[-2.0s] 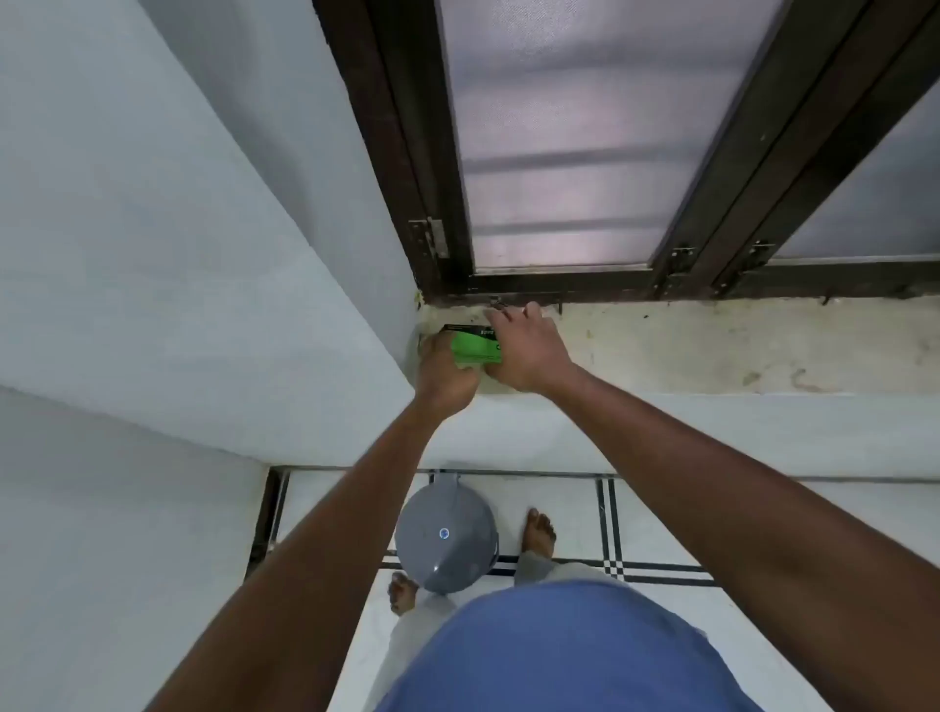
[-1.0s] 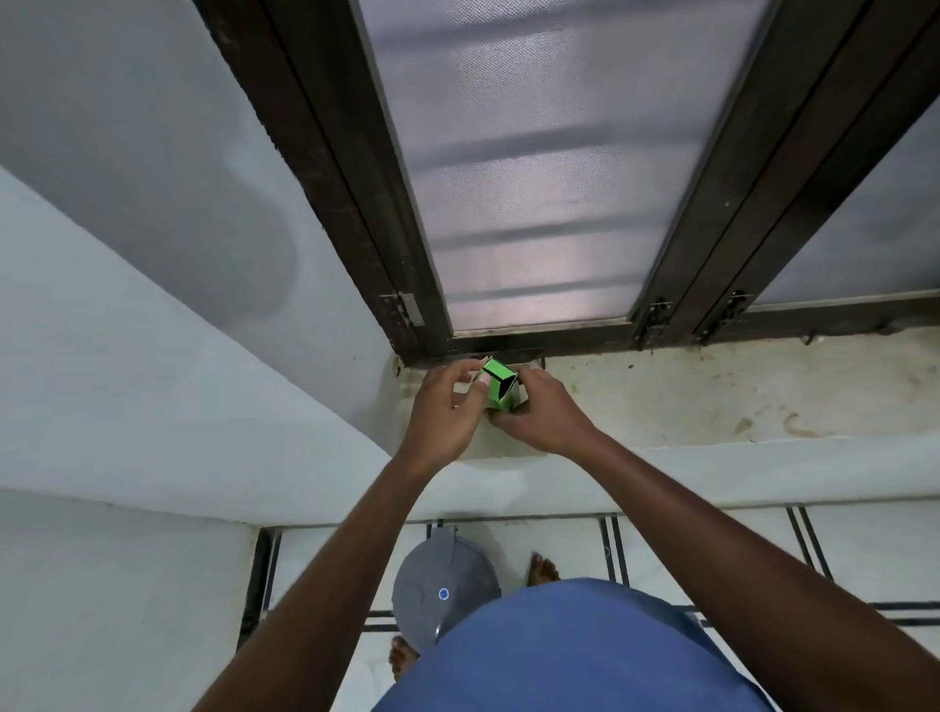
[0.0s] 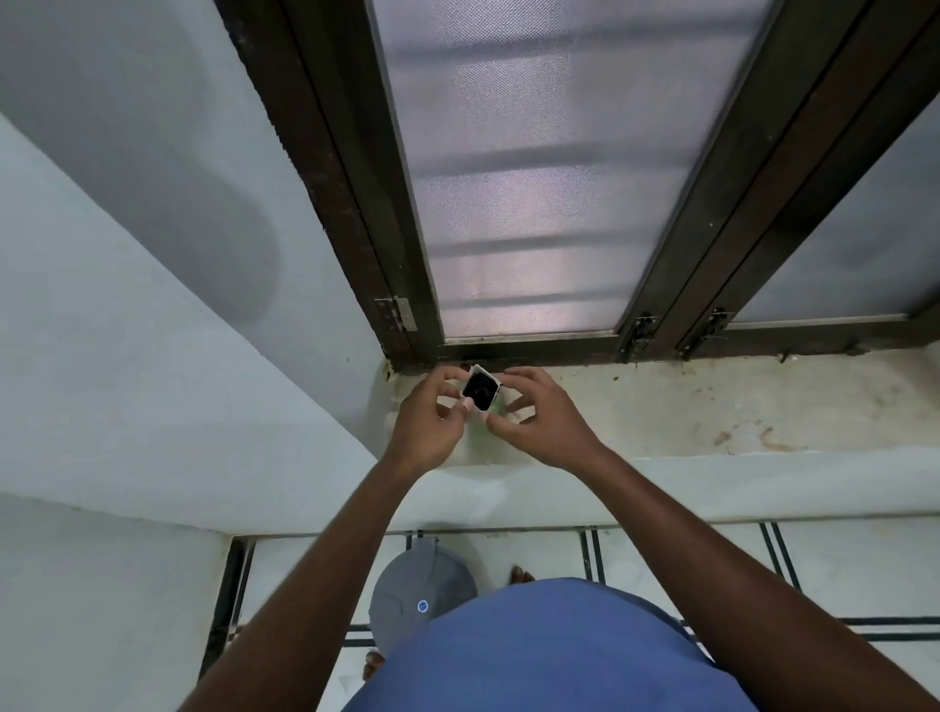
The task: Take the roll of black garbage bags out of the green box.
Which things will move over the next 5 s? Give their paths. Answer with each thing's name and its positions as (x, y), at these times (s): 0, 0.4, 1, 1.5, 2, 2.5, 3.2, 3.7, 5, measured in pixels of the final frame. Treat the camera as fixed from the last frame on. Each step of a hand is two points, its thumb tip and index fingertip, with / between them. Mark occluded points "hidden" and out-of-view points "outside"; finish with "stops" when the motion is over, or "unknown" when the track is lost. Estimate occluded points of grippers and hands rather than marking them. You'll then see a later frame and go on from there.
green box: (485, 393) (488, 405) (492, 406) (511, 405) (512, 412) (512, 424) stops
roll of black garbage bags: (480, 389) (479, 398) (479, 389) (465, 373) (465, 397) (452, 398) (452, 399) (401, 397) (433, 378)
single black garbage bag: hidden hidden hidden hidden hidden hidden hidden (508, 391) (625, 344)
left hand: (470, 398)/(467, 376) (475, 402)/(475, 379) (476, 404)/(463, 390) (458, 370)/(441, 374) (454, 405)/(441, 376) (472, 363)/(489, 358) (479, 400)/(466, 367) (439, 377)/(449, 368) (432, 346)/(456, 346)
right hand: (482, 419)/(487, 379) (465, 433)/(476, 381) (474, 417)/(478, 376) (500, 421)/(509, 376) (508, 379)/(489, 358) (526, 368)/(515, 372) (466, 365)/(464, 346) (496, 373)/(533, 371) (463, 352)/(462, 307)

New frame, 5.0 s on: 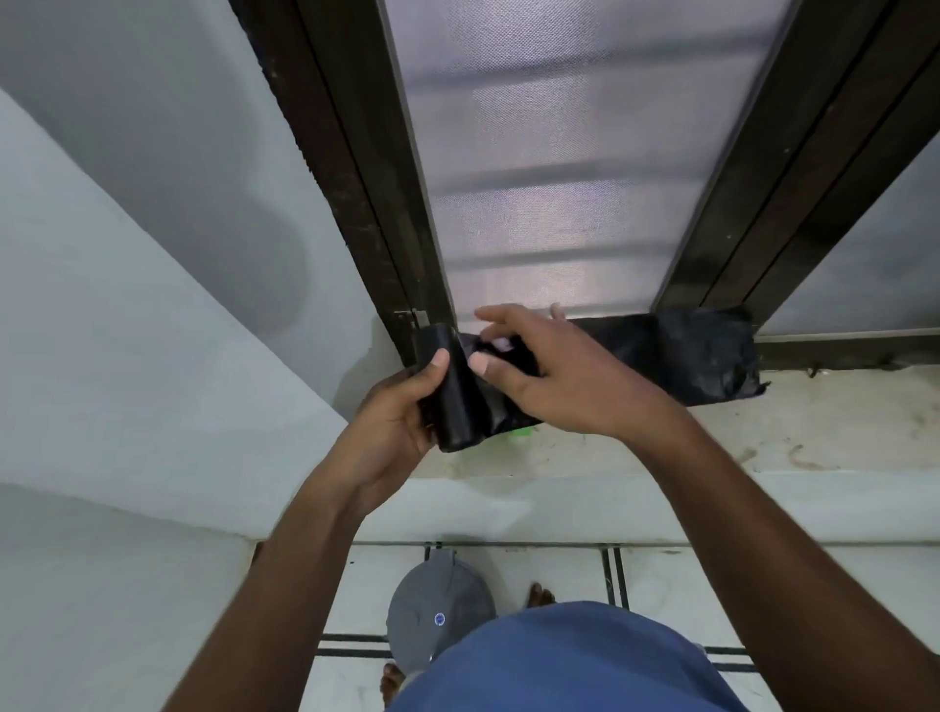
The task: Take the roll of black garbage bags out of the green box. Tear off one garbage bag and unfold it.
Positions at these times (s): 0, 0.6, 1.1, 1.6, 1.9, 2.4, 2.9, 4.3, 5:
roll of black garbage bags: (448, 389) (444, 395) (448, 398) (425, 402) (437, 394) (437, 406) (446, 398) (463, 397) (467, 415)
single black garbage bag: (639, 357) (548, 408) (539, 402) (536, 406) (537, 417) (547, 418) (545, 415) (556, 409) (550, 429)
left hand: (447, 357)/(471, 358) (426, 345)/(471, 355) (463, 372)/(476, 364) (424, 354)/(456, 354) (427, 348)/(470, 351) (456, 372)/(469, 364) (470, 369)/(477, 363) (495, 390)/(520, 375) (495, 408)/(511, 388)
right hand: (477, 363)/(478, 319) (479, 382)/(508, 387) (498, 372)/(514, 384) (517, 379)/(541, 379) (480, 387)/(483, 360) (498, 377)/(513, 391) (497, 374)/(523, 404) (519, 332)/(571, 353) (507, 335)/(546, 372)

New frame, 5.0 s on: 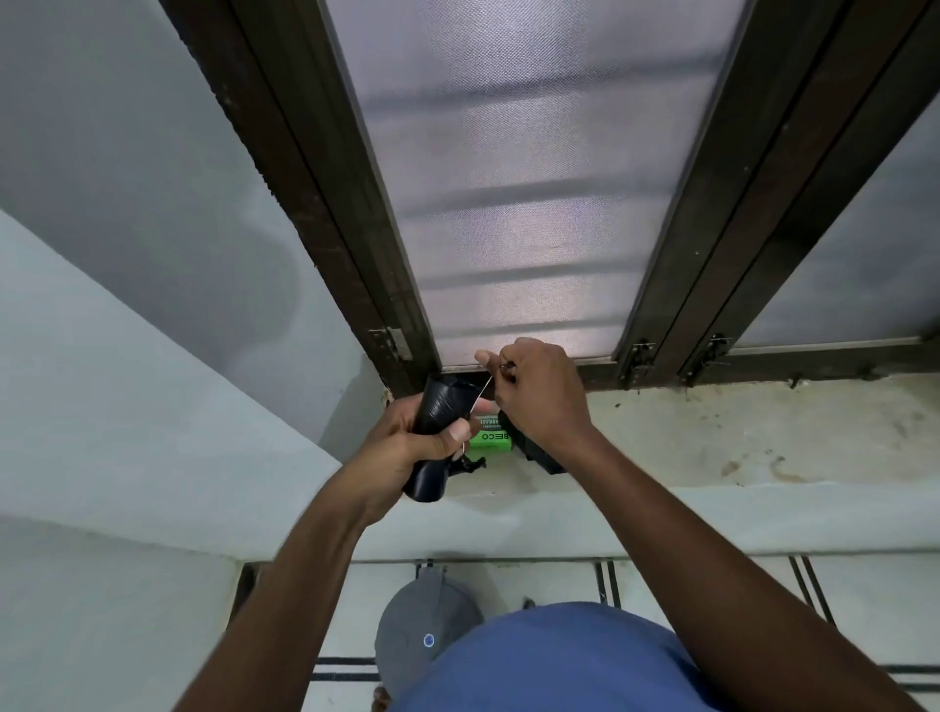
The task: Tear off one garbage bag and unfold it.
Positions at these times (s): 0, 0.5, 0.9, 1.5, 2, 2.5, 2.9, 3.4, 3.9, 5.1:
green box: (489, 435) (489, 435) (489, 435) (489, 435) (489, 435) (489, 435) (489, 435) (489, 435) (489, 435) (438, 411)
roll of black garbage bags: (438, 436) (418, 399) (443, 403) (460, 439) (449, 461) (409, 494) (346, 517) (344, 529) (430, 466) (327, 575)
single black garbage bag: (532, 445) (549, 428) (557, 420) (581, 402) stops
left hand: (465, 428)/(483, 407) (433, 377)/(447, 358) (459, 391)/(460, 377) (455, 444)/(443, 401) (416, 468)/(412, 460) (368, 503)/(358, 494) (309, 533)/(306, 509) (310, 520)/(298, 525) (376, 407)/(398, 403) (333, 543)/(336, 593)
right hand: (481, 352)/(519, 390) (551, 372)/(562, 350) (591, 394)/(589, 356) (483, 426)/(482, 415) (477, 425)/(483, 434) (444, 472)/(440, 454) (385, 485)/(385, 478) (386, 528)/(389, 491) (478, 460)/(473, 436) (441, 437)/(419, 389)

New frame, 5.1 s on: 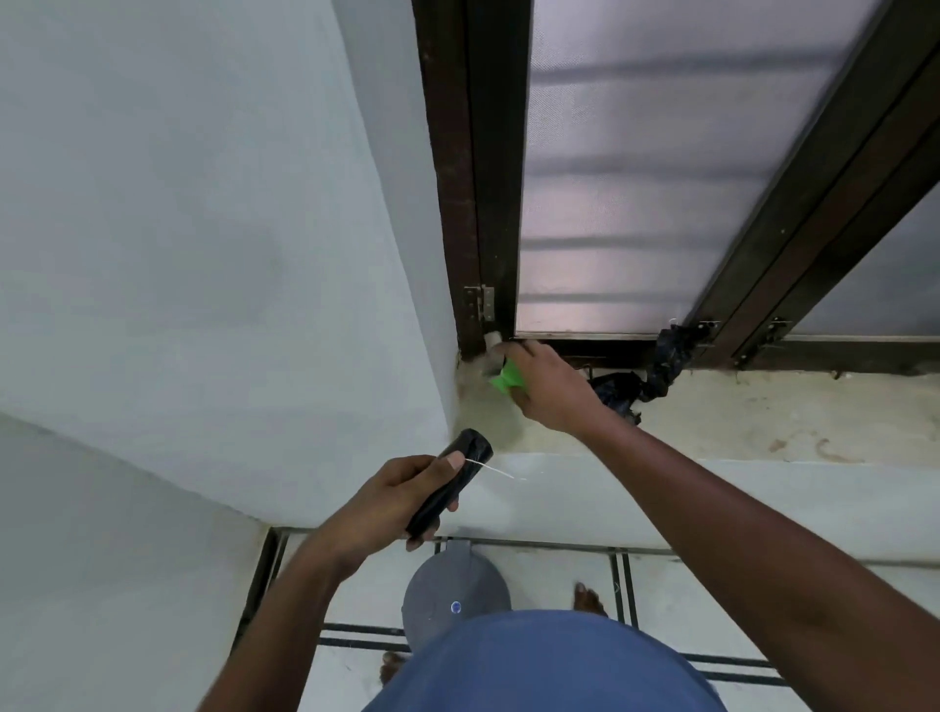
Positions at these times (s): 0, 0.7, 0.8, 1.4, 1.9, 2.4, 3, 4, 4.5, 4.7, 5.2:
green box: (508, 373) (539, 399) (542, 396) (538, 396) (537, 386) (534, 386) (535, 391) (535, 394) (529, 393) (516, 390) (508, 395)
roll of black garbage bags: (446, 483) (512, 389) (522, 364) (529, 380) (535, 381) hidden hidden hidden hidden hidden hidden
single black garbage bag: (634, 383) (634, 383) (634, 383) (634, 383) (634, 383) (634, 383) (634, 383) (634, 383) (634, 383) (634, 383) (616, 394)
left hand: (456, 455)/(451, 502) (521, 356)/(510, 369) (537, 347)/(510, 353) (513, 383)/(548, 363) (513, 399)/(518, 390) (523, 387)/(519, 368) (530, 391)/(529, 383) (528, 397)/(523, 388) (513, 385)/(511, 389) (502, 401)/(492, 398) (561, 417)/(565, 427)
right hand: (518, 392)/(500, 347) (522, 401)/(531, 371) (523, 398)/(529, 369) (520, 405)/(538, 361) (524, 387)/(547, 365) (537, 393)/(547, 368) (549, 396)/(545, 373) (557, 404)/(556, 390) (525, 427)/(544, 388) (531, 416)/(543, 381) (592, 410)/(593, 410)

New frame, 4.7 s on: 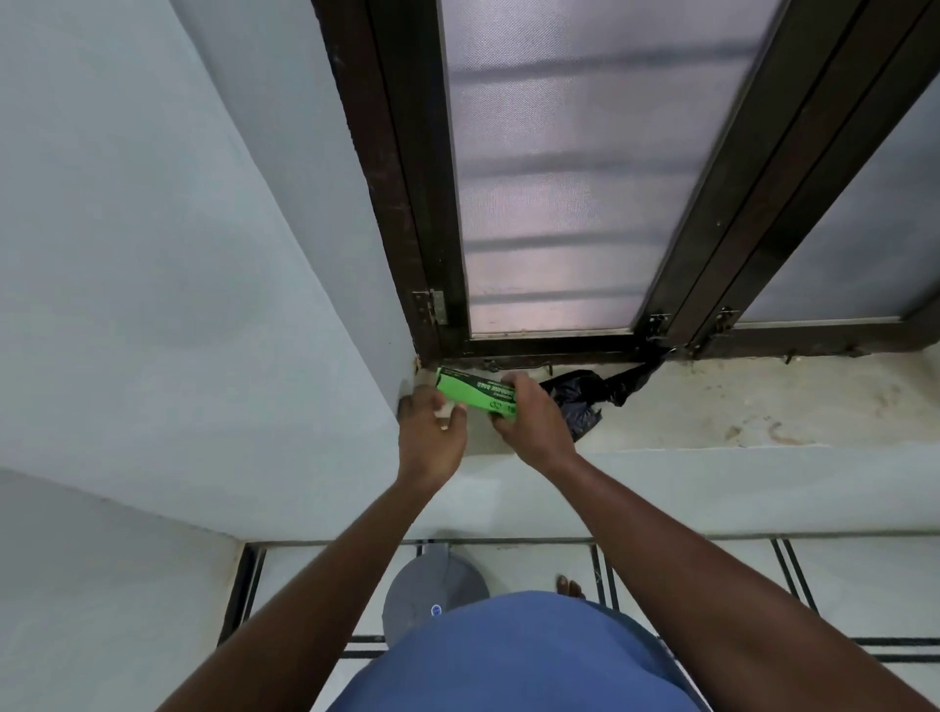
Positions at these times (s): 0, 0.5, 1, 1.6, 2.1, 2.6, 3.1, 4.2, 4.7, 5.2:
single black garbage bag: (583, 393) (577, 389) (590, 402) (501, 513) outside outside outside outside outside outside
left hand: (458, 405)/(447, 402) (518, 417)/(522, 427) (568, 442)/(583, 443) (466, 445)/(476, 460) outside/(379, 692) outside/(332, 704) outside/(326, 708) (269, 671)/(271, 697) (272, 641)/(291, 617) outside
right hand: (491, 418)/(501, 382) (548, 409)/(550, 409) (625, 376)/(625, 388) (489, 546)/(518, 471) (391, 624)/(389, 616) outside outside (474, 616)/(436, 622) outside/(380, 685) (469, 623)/(452, 655)

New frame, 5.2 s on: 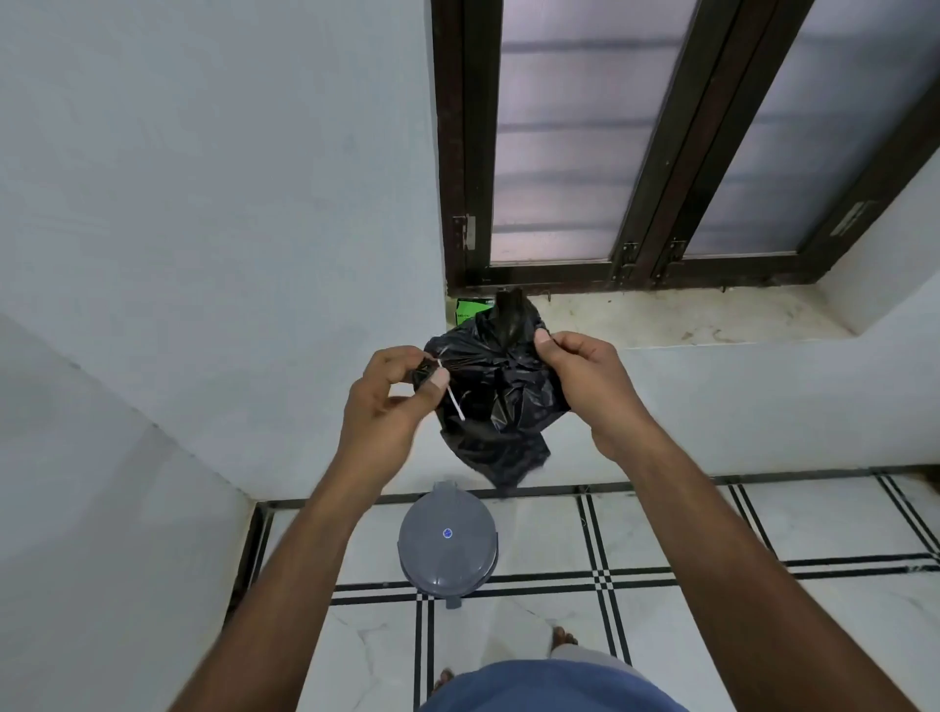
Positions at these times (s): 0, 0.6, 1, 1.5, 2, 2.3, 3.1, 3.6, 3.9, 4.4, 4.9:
single black garbage bag: (495, 386) (482, 404) (485, 412) (471, 415) (501, 454) (492, 410) (464, 352) (472, 469) (451, 430) (458, 417) (461, 539)
left hand: (440, 373)/(443, 376) (415, 401)/(415, 374) (471, 422)/(471, 417) (407, 396)/(427, 383) (431, 395)/(439, 408) (391, 363)/(403, 380) (347, 304)/(366, 306) (389, 442)/(388, 459) (378, 410)/(387, 414) (363, 362)/(353, 404) (386, 558)/(376, 577)
right hand: (536, 330)/(523, 360) (529, 363)/(518, 363) (517, 381)/(508, 367) (526, 390)/(567, 331) (503, 388)/(502, 406) (563, 327)/(546, 354) (553, 298)/(542, 300) (526, 422)/(532, 435) (521, 406)/(530, 425) (537, 421)/(542, 420) (556, 538)/(546, 538)

